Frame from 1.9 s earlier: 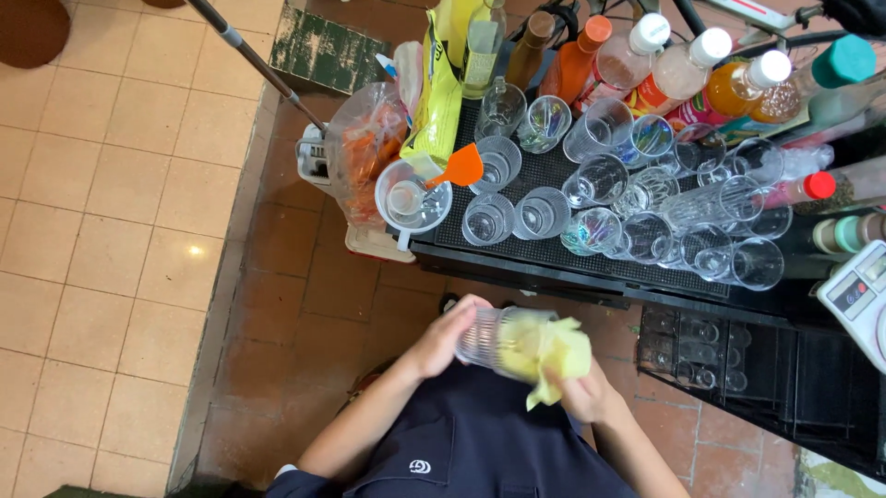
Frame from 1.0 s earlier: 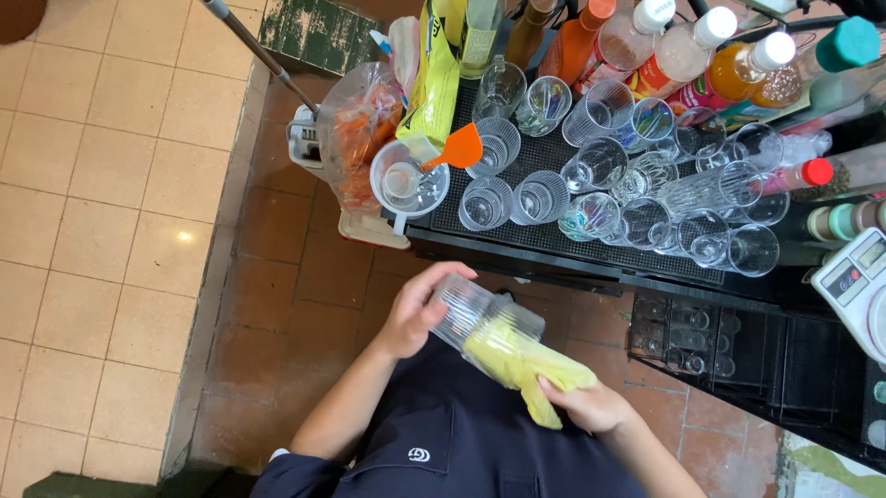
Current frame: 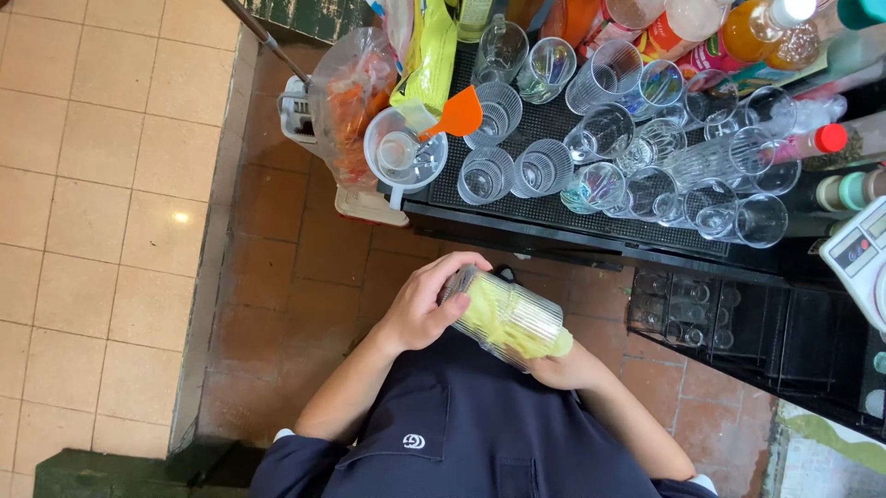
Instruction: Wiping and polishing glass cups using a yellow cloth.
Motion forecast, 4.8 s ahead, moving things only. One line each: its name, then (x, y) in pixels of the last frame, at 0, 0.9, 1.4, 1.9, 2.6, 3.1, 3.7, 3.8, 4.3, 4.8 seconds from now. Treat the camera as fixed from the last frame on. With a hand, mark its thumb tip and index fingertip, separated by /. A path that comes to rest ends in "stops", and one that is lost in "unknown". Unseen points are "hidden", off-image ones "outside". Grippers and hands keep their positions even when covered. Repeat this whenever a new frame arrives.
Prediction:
clear ribbed glass cup: (505, 318) (492, 292) (491, 287) (484, 292) (508, 309) (500, 322) (490, 300) (491, 304) (502, 289) (510, 293)
yellow cloth: (514, 320) (543, 320) (556, 298) (550, 318) (555, 344) (541, 349) (535, 342) (537, 337) (546, 332) (573, 297)
left hand: (469, 298)/(481, 265) (440, 262)/(453, 245) (454, 272)/(450, 248) (432, 262)/(448, 245) (461, 281)/(473, 259) (453, 295)/(471, 268) (433, 266)/(458, 246) (438, 276)/(464, 253) (450, 267)/(468, 244) (464, 271)/(478, 251)
right hand: (512, 349)/(497, 326) (546, 369)/(523, 343) (529, 339)/(528, 311) (523, 393)/(513, 347) (541, 392)/(533, 368) (542, 377)/(541, 356) (538, 389)/(529, 374) (541, 378)/(533, 361) (543, 384)/(527, 355) (557, 340)/(555, 310)

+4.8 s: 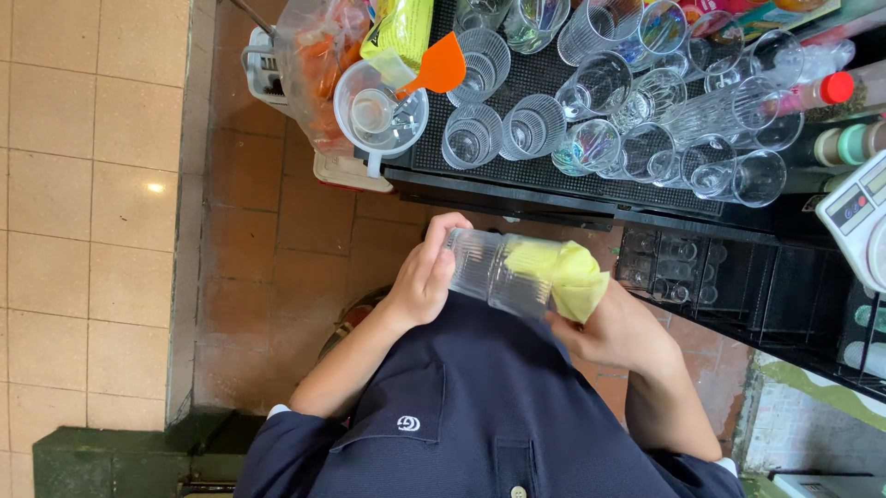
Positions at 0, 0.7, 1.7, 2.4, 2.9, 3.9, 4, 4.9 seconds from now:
yellow cloth: (565, 271) (574, 274) (549, 342) (528, 325) (524, 285) (514, 272) (498, 274) (537, 300)
left hand: (448, 250)/(463, 226) (443, 251)/(454, 222) (441, 257)/(461, 214) (440, 249)/(455, 207) (434, 255)/(455, 212) (453, 248)/(466, 215) (464, 252)/(471, 224) (449, 245)/(472, 228)
right hand: (548, 316)/(546, 285) (551, 305)/(551, 293) (543, 363)/(536, 350) (525, 361)/(516, 323) (519, 322)/(510, 297) (522, 296)/(499, 271) (503, 314)/(484, 282) (551, 309)/(556, 307)

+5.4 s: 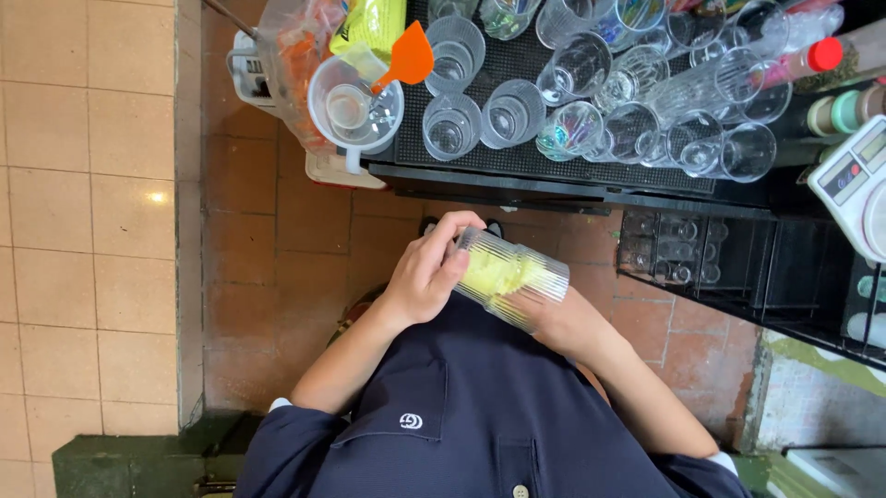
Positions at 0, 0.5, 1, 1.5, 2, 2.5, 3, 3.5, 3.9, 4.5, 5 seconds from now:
clear ribbed glass cup: (508, 275) (527, 271) (578, 295) (559, 270) (590, 296) (585, 311) (568, 302) (553, 280) (580, 289) (564, 292) (582, 286)
yellow cloth: (496, 273) (518, 275) (556, 300) (609, 296) (600, 302) (581, 311) (534, 290) (587, 313) (574, 306) (592, 322) (592, 293)
left hand: (469, 253)/(475, 226) (505, 249)/(505, 224) (566, 310)/(552, 245) (539, 278)/(519, 228) (589, 338)/(573, 255) (549, 348)/(550, 265) (554, 319)/(535, 251) (525, 294)/(515, 223) (558, 310)/(539, 242) (533, 291)/(533, 247) (561, 306)/(547, 240)
right hand: (535, 324)/(501, 294) (518, 304)/(513, 287) (566, 329)/(556, 295) (615, 335)/(590, 305) (614, 327)/(593, 322) (622, 338)/(594, 309) (551, 316)/(541, 297) (606, 355)/(575, 325) (564, 335)/(562, 313) (588, 408)/(577, 326) (580, 337)/(579, 313)

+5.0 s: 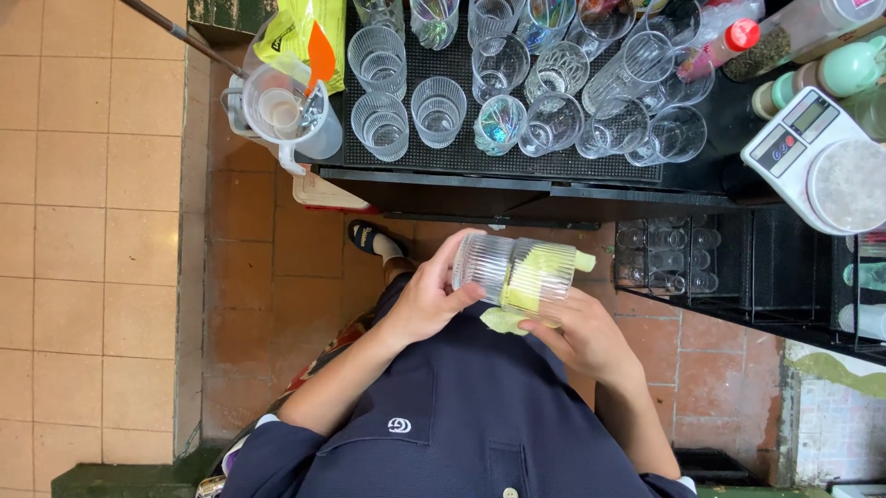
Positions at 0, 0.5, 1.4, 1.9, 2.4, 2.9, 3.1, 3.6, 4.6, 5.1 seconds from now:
clear ribbed glass cup: (512, 274) (518, 278) (509, 272) (499, 252) (497, 297) (499, 335) (498, 338) (503, 305) (487, 296) (493, 303)
yellow cloth: (530, 284) (545, 287) (563, 275) (561, 249) (559, 283) (588, 295) (544, 286) (688, 270) (553, 286) (535, 281)
left hand: (485, 292)/(482, 234) (494, 327)/(479, 229) (496, 314)/(466, 245) (458, 261)/(482, 232) (457, 256)/(497, 290) (472, 279)/(474, 324) (473, 278)/(481, 321) (460, 265)/(484, 302) (462, 260)/(487, 298) (473, 275)/(493, 290)
right hand: (522, 329)/(519, 304) (541, 333)/(528, 303) (574, 394)/(565, 261) (532, 348)/(552, 239) (563, 392)/(542, 280) (576, 425)/(518, 317) (569, 431)/(504, 324) (615, 276)/(672, 231) (689, 372)/(554, 279) (530, 316)/(516, 284)

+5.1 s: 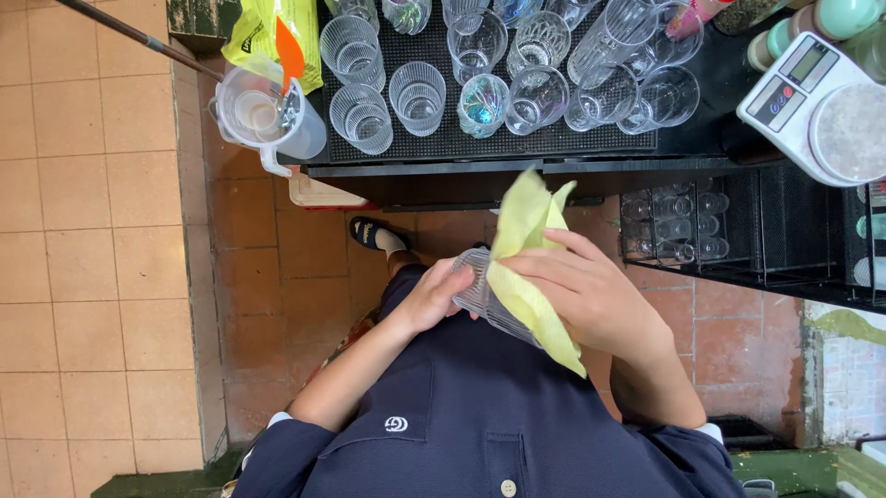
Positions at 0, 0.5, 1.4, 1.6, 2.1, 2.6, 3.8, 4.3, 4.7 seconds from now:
clear ribbed glass cup: (493, 295) (504, 288) (510, 315) (514, 303) (483, 304) (490, 297) (494, 295) (496, 291) (521, 315)
yellow cloth: (529, 270) (558, 267) (536, 308) (538, 301) (527, 294) (524, 291) (498, 300) (515, 296) (534, 320)
left hand: (469, 268)/(493, 281) (470, 289)/(479, 249) (472, 341)/(487, 312) (472, 330)/(489, 302) (475, 307)/(465, 253) (479, 341)/(461, 259) (482, 305)/(479, 243) (479, 317)/(478, 241) (490, 354)/(497, 301)
right hand: (528, 307)/(510, 275) (528, 285)/(519, 242) (514, 304)/(498, 287) (518, 306)/(502, 276) (506, 305)/(504, 273) (501, 294)/(494, 264) (480, 323)/(465, 289) (509, 329)/(489, 294) (540, 353)/(517, 324)

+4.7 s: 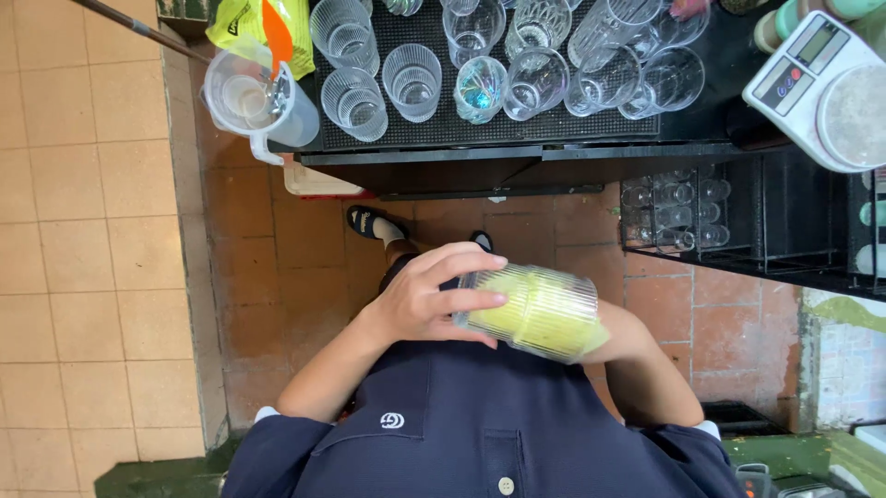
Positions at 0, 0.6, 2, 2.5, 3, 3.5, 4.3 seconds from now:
clear ribbed glass cup: (526, 310) (486, 264) (511, 268) (522, 268) (521, 262) (504, 263) (481, 257)
yellow cloth: (537, 313) (555, 292) (557, 291) (569, 288) (577, 270) (562, 277) (557, 270)
left hand: (493, 348)/(502, 295) (460, 270)/(464, 218) (499, 304)/(483, 223) (454, 292)/(489, 231) (486, 306)/(492, 230) (474, 291)/(473, 227) (428, 268)/(450, 212)
right hand: (542, 346)/(520, 316) (550, 363)/(540, 345) (538, 310)/(527, 288) (564, 313)/(564, 275) (571, 288)/(558, 275) (543, 303)/(541, 280) (524, 319)/(528, 267)

